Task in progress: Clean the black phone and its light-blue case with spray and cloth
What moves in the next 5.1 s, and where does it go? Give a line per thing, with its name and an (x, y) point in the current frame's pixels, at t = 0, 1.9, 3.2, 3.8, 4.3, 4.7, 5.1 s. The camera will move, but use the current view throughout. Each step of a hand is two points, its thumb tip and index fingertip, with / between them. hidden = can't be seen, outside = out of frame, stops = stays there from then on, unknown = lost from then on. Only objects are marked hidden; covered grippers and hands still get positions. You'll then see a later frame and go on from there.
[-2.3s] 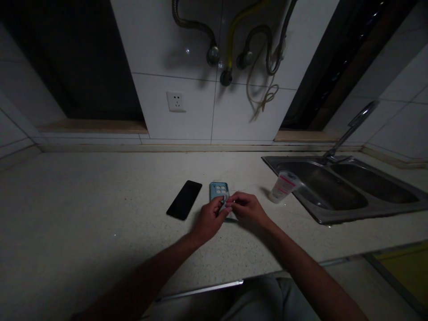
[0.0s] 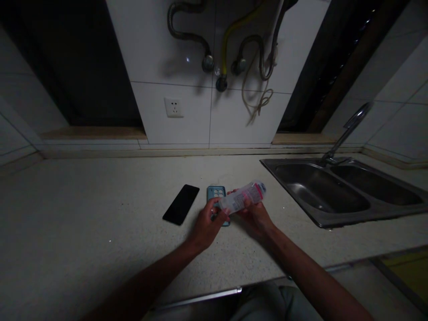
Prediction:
clear bottle with pink label: (242, 198) (253, 190) (246, 201) (252, 202) (271, 191) (274, 183) (260, 189)
small pale gray cloth: (215, 210) (223, 201) (225, 218) (227, 216) (224, 211) (220, 209) (219, 208)
left hand: (229, 208)/(226, 202) (225, 187)/(226, 189) (223, 194)/(231, 191) (222, 194)/(230, 193) (220, 197)/(227, 192) (218, 194)/(221, 194) (225, 194)/(229, 200)
right hand: (245, 200)/(237, 192) (266, 183)/(263, 182) (235, 206)/(236, 198) (238, 204)/(240, 195) (255, 190)/(259, 185) (261, 185)/(265, 182) (269, 180)/(264, 181)

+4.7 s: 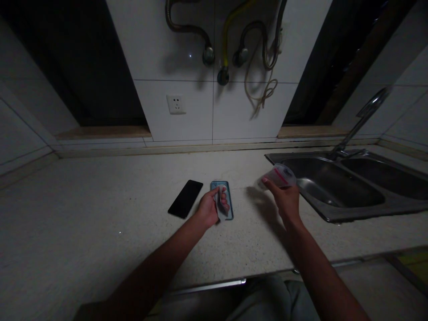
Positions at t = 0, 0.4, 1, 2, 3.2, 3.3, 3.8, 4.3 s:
clear bottle with pink label: (278, 177) (264, 183) (259, 187) (279, 176) (279, 180) stops
small pale gray cloth: (223, 203) (222, 203) (223, 210) (221, 201) (225, 185) (230, 187) (234, 192) (236, 183)
left hand: (221, 189)/(224, 189) (228, 189)/(232, 194) (233, 191)/(236, 201) (228, 187)/(231, 192) (215, 183)/(214, 178) (218, 190)/(213, 182) (215, 197)/(211, 186) (219, 191)/(225, 190)
right hand: (264, 179)/(269, 176) (273, 174)/(268, 175) (247, 190)/(251, 188) (268, 180)/(275, 180) (229, 181)/(230, 186) (232, 179)/(233, 185) (238, 176)/(240, 185) (243, 174)/(242, 177)

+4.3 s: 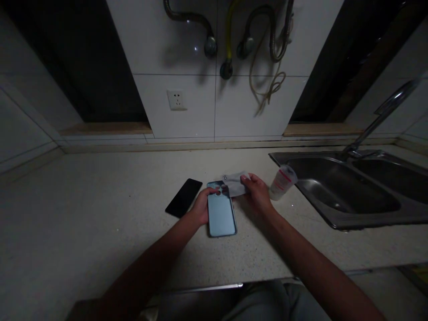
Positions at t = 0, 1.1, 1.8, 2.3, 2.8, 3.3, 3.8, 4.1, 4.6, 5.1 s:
light-blue phone case: (221, 210) (225, 215) (217, 198) (222, 205) (219, 203) (217, 204) (216, 200) (215, 199) (225, 210) (227, 214)
small pale gray cloth: (235, 184) (218, 188) (214, 209) (218, 193) (221, 193) (222, 200) (215, 225) (225, 218) (232, 192) (227, 188)
left hand: (218, 192)/(224, 191) (215, 183)/(233, 187) (203, 181)/(223, 183) (213, 182)/(227, 187) (211, 181)/(230, 188) (215, 180)/(229, 186) (210, 180)/(227, 184) (206, 179)/(224, 181) (219, 184)/(236, 192) (224, 185)/(240, 196)
right hand: (243, 175)/(243, 178) (218, 202)/(212, 192) (218, 223)/(210, 221) (223, 206)/(214, 197) (220, 218)/(210, 215) (224, 203)/(220, 200) (218, 227)/(217, 231) (231, 218)/(231, 221) (236, 191)/(235, 192) (229, 188)/(225, 187)

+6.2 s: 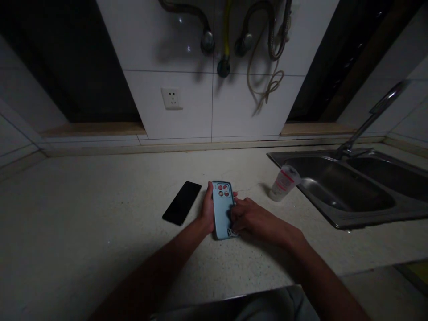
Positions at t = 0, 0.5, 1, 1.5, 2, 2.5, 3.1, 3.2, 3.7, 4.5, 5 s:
light-blue phone case: (224, 210) (231, 217) (233, 217) (233, 215) (236, 221) (224, 208) (227, 213) (227, 212) (229, 213) (230, 216) (222, 206)
small pale gray cloth: (232, 231) (234, 197) (241, 189) (237, 185) (227, 188) (225, 219) (224, 206) (223, 211) (239, 188) (225, 198) (223, 220)
left hand: (211, 184)/(233, 192) (223, 184)/(238, 194) (233, 192)/(235, 198) (236, 197)/(236, 193) (230, 190)/(239, 196) (206, 180)/(230, 185) (211, 182)/(236, 187) (210, 182)/(238, 189) (215, 184)/(240, 189) (215, 185)/(239, 192) (208, 182)/(232, 187)
right hand: (236, 228)/(236, 236) (239, 196)/(234, 196) (244, 184)/(245, 187) (236, 189)/(237, 188) (236, 197)/(227, 190) (227, 226)/(221, 226) (229, 215)/(222, 213) (229, 221)/(223, 221) (243, 188)/(241, 185) (228, 217)/(214, 214) (226, 216)/(218, 209)

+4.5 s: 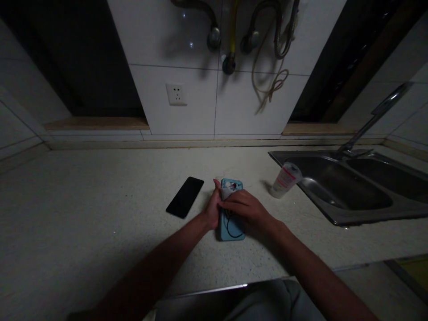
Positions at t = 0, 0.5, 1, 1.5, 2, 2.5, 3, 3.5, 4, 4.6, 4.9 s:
light-blue phone case: (232, 210) (224, 201) (223, 197) (227, 202) (223, 198) (222, 193) (243, 213) (240, 213) (241, 210) (236, 201) (240, 204)
small pale gray cloth: (229, 192) (226, 213) (226, 230) (238, 187) (234, 191) (228, 218) (231, 193) (241, 182) (241, 186) (241, 190) (248, 191)
left hand: (218, 180)/(241, 187) (211, 177)/(234, 183) (206, 176)/(228, 180) (213, 176)/(234, 179) (209, 176)/(223, 176) (204, 176)/(219, 175) (230, 182)/(240, 186) (230, 182)/(242, 189) (228, 181)/(241, 187) (236, 189)/(235, 181) (252, 212)/(248, 187)
right hand: (231, 210)/(218, 206) (228, 209)/(221, 203) (223, 227)/(220, 228) (240, 188)/(236, 188) (235, 192)/(233, 193) (228, 218)/(231, 220) (231, 192)/(230, 192) (245, 184)/(238, 182) (252, 188)/(244, 187) (244, 186)/(243, 187) (249, 183)/(249, 184)

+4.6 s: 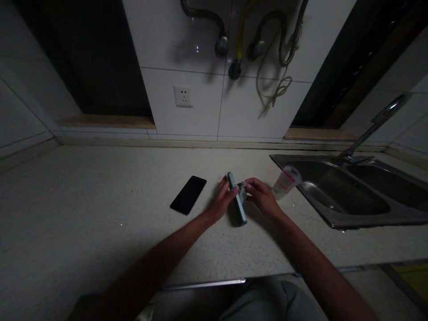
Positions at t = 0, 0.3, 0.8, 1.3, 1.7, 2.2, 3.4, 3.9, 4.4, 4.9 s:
black phone: (189, 194) (189, 194) (189, 194) (191, 195) (192, 196) (213, 195) (238, 210) (234, 203) (239, 210) (229, 196)
light-blue phone case: (237, 200) (241, 203) (237, 211) stops
small pale gray cloth: (242, 190) (249, 191) (252, 187) (254, 187) (253, 189) (252, 189) (227, 194) (227, 204) (231, 181) (220, 214)
left hand: (238, 189)/(237, 181) (252, 210)/(249, 187) (234, 192)/(236, 180) (202, 191)/(192, 182) (204, 188)/(194, 182) (215, 182)/(219, 183) (223, 183)/(241, 191) (220, 181)/(238, 189) (225, 182)/(245, 190) (214, 180)/(238, 185)
right hand: (245, 185)/(244, 187) (250, 183)/(250, 184) (257, 179)/(254, 179) (258, 178)/(257, 176) (255, 179)/(254, 177) (254, 178)/(253, 179) (236, 204)/(226, 201) (234, 212)/(227, 213) (235, 196)/(227, 184) (226, 223)/(219, 223)

